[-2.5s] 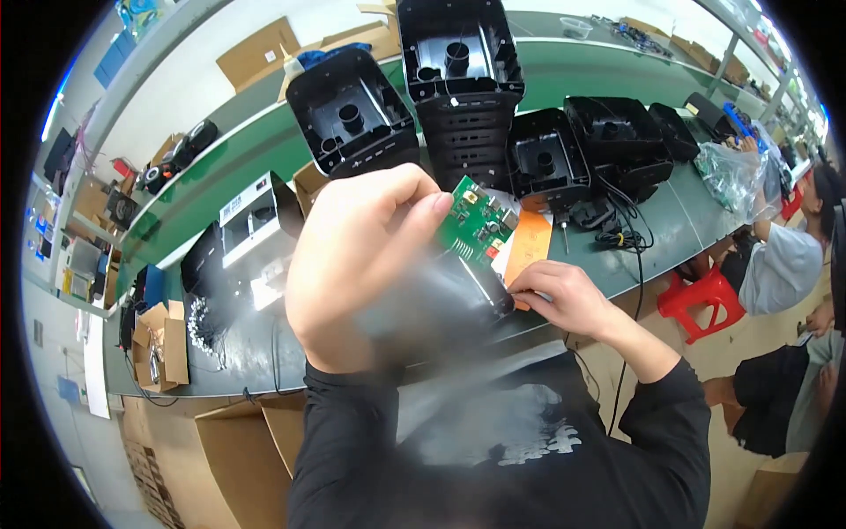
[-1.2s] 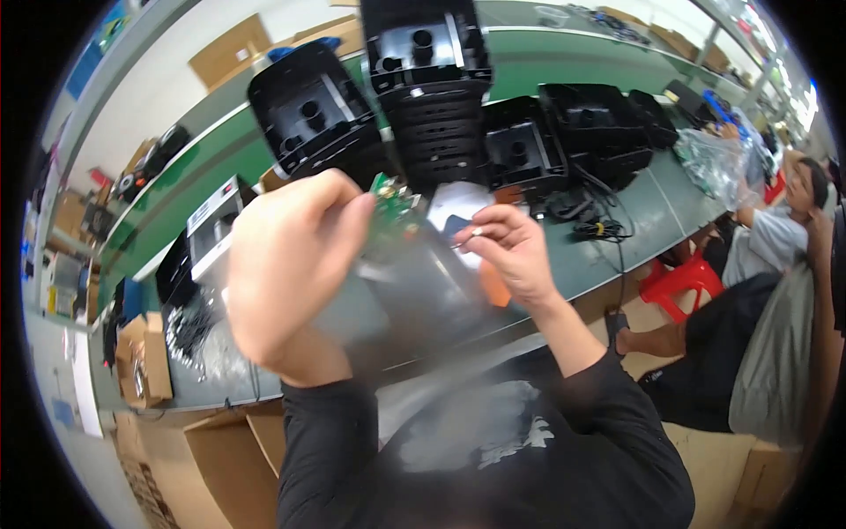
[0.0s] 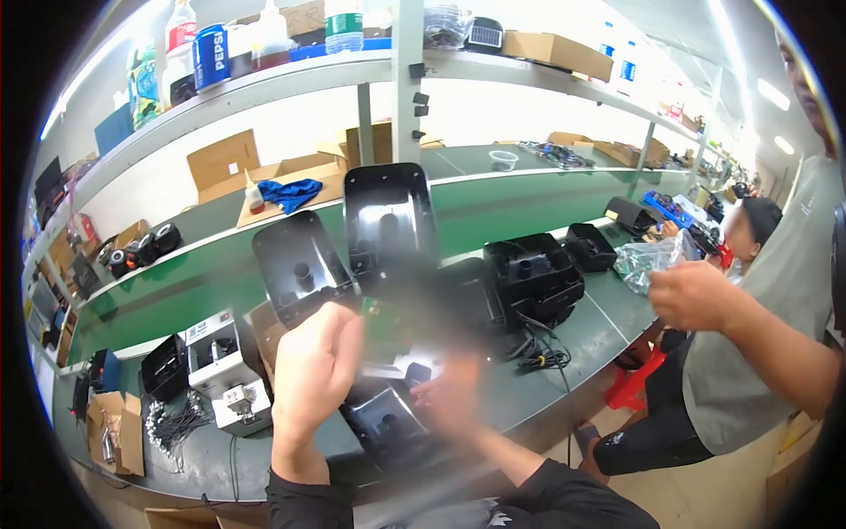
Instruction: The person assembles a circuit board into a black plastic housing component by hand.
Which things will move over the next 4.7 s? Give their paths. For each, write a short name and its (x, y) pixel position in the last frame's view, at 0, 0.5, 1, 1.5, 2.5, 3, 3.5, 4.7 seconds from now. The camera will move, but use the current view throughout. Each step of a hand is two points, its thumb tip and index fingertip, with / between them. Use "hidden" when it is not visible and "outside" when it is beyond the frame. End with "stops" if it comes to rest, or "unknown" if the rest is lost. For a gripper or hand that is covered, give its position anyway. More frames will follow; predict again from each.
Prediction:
green circuit board: (383, 324) (403, 312) (713, 132) stops
left hand: (355, 321)/(351, 331) (368, 306)/(366, 321) (418, 369)/(420, 354) (416, 460)/(439, 428) (419, 458)/(442, 419) (418, 454)/(442, 415) (413, 453)/(439, 414) (412, 449)/(428, 403)
right hand: (430, 393)/(432, 384) (431, 387)/(430, 369) (432, 388)/(433, 377) (420, 394)/(417, 387) stops

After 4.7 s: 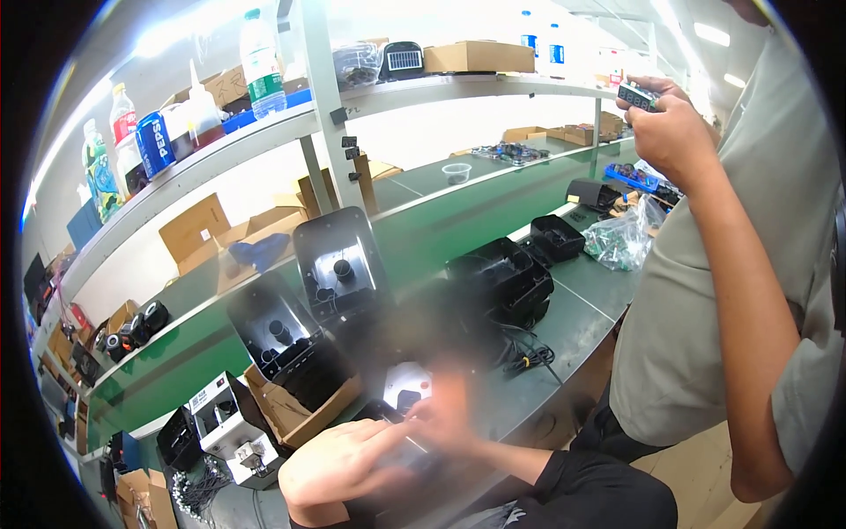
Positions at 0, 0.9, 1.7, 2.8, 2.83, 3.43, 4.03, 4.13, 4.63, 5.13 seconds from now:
left hand: (406, 475)/(412, 431) (407, 472)/(414, 429) (414, 470)/(421, 422) (421, 468)/(426, 415) (420, 468)/(425, 415) (420, 478)/(423, 423) (422, 490)/(429, 437) (423, 487)/(431, 436) (424, 489)/(432, 436) (411, 491)/(426, 436)
right hand: (413, 423)/(412, 415) (413, 424)/(409, 418) (420, 422)/(411, 417) (424, 416)/(418, 412) (423, 416)/(417, 410) (423, 420)/(417, 418) (429, 416)/(424, 415) (429, 415)/(425, 416) (432, 417)/(424, 420) (423, 422)/(415, 418)

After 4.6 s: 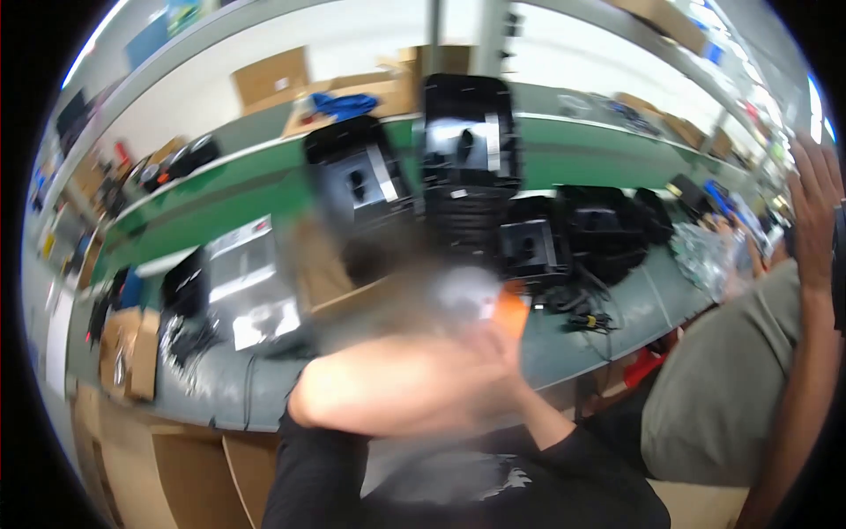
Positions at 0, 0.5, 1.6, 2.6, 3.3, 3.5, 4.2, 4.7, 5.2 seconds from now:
green circuit board: (796, 144) (796, 144) (796, 144) (672, 308) (603, 311) (479, 327) (396, 326) (395, 328) (415, 347)
thin wire with white connector: hidden (459, 333) (468, 334) hidden hidden hidden (420, 297) (431, 329) (429, 340)
left hand: (469, 425)/(501, 366) (451, 422)/(494, 364) (464, 424)/(501, 364) (672, 290)/(673, 282) (628, 301)/(621, 290) (476, 310)/(477, 298) (410, 310)/(418, 301) (404, 330)/(406, 327) (409, 343)/(414, 337)
right hand: (474, 337)/(464, 337) (469, 340)/(461, 332) (466, 307)/(468, 297) (677, 368)/(679, 349) (462, 331)/(456, 325) (473, 327)/(464, 319) (429, 301)/(416, 290) (434, 328)/(434, 321) (433, 340)/(432, 330)

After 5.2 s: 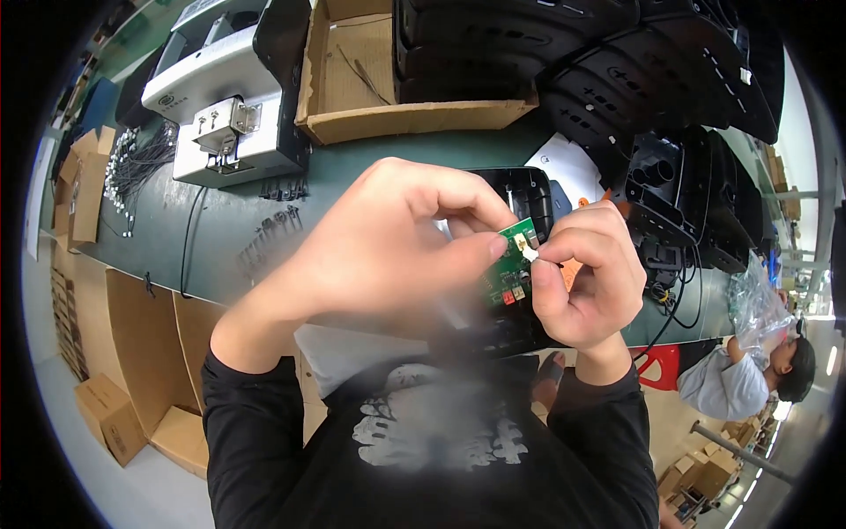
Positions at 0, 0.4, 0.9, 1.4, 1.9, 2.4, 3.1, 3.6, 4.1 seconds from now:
green circuit board: (510, 264) (509, 260) (511, 249) (504, 241) (515, 237) (551, 267) (599, 309) (458, 250) (440, 233)
thin wire with white connector: (530, 254) (525, 248) (526, 256) (519, 240) (506, 235) hidden hidden hidden hidden
left hand: (497, 248)/(504, 236) (489, 247)/(497, 238) (481, 265)/(512, 235) (488, 258)/(505, 228) (476, 250)/(492, 228) (446, 229)/(458, 213) (423, 174)/(419, 162) (385, 201)/(378, 195) (375, 193)/(368, 190)
right hand: (531, 254)/(548, 245) (529, 253)/(545, 252) (540, 263)/(552, 259) (534, 246)/(546, 236) (515, 249)/(527, 239) (488, 252)/(507, 234) (552, 345)/(590, 319) (697, 356)/(708, 358) (751, 306)/(759, 309)

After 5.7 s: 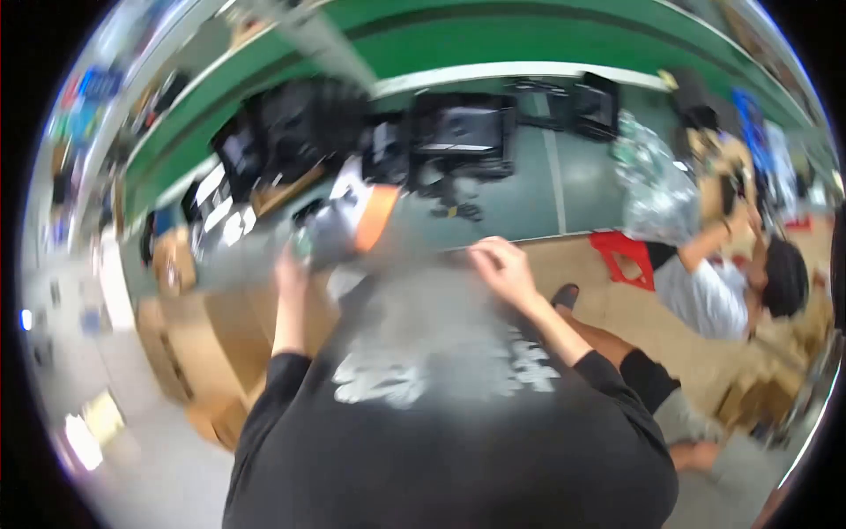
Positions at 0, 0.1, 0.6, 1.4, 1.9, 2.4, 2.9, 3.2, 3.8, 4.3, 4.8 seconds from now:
green circuit board: (303, 246) (309, 247) (318, 254) (311, 241) (303, 240) (299, 238) (295, 230) (293, 232) (301, 235) stops
left hand: (295, 239)/(301, 235) (295, 245)/(300, 241) (305, 251)/(309, 248) (299, 237)/(304, 232) (299, 235)/(301, 233) (285, 220)/(291, 217) (288, 219)/(300, 215) (283, 222)/(285, 218) (287, 232)/(295, 228) (287, 238)/(294, 233) (293, 238)/(299, 233)
right hand: (482, 254)/(480, 251) (484, 256)/(480, 255) (478, 249)/(475, 249) (564, 217)/(567, 210) (558, 199)/(566, 189) (559, 199)/(565, 188) (561, 199)/(568, 188) (562, 198)/(569, 188) (563, 198)/(570, 188) (561, 199)/(567, 188) (568, 199)/(575, 187)

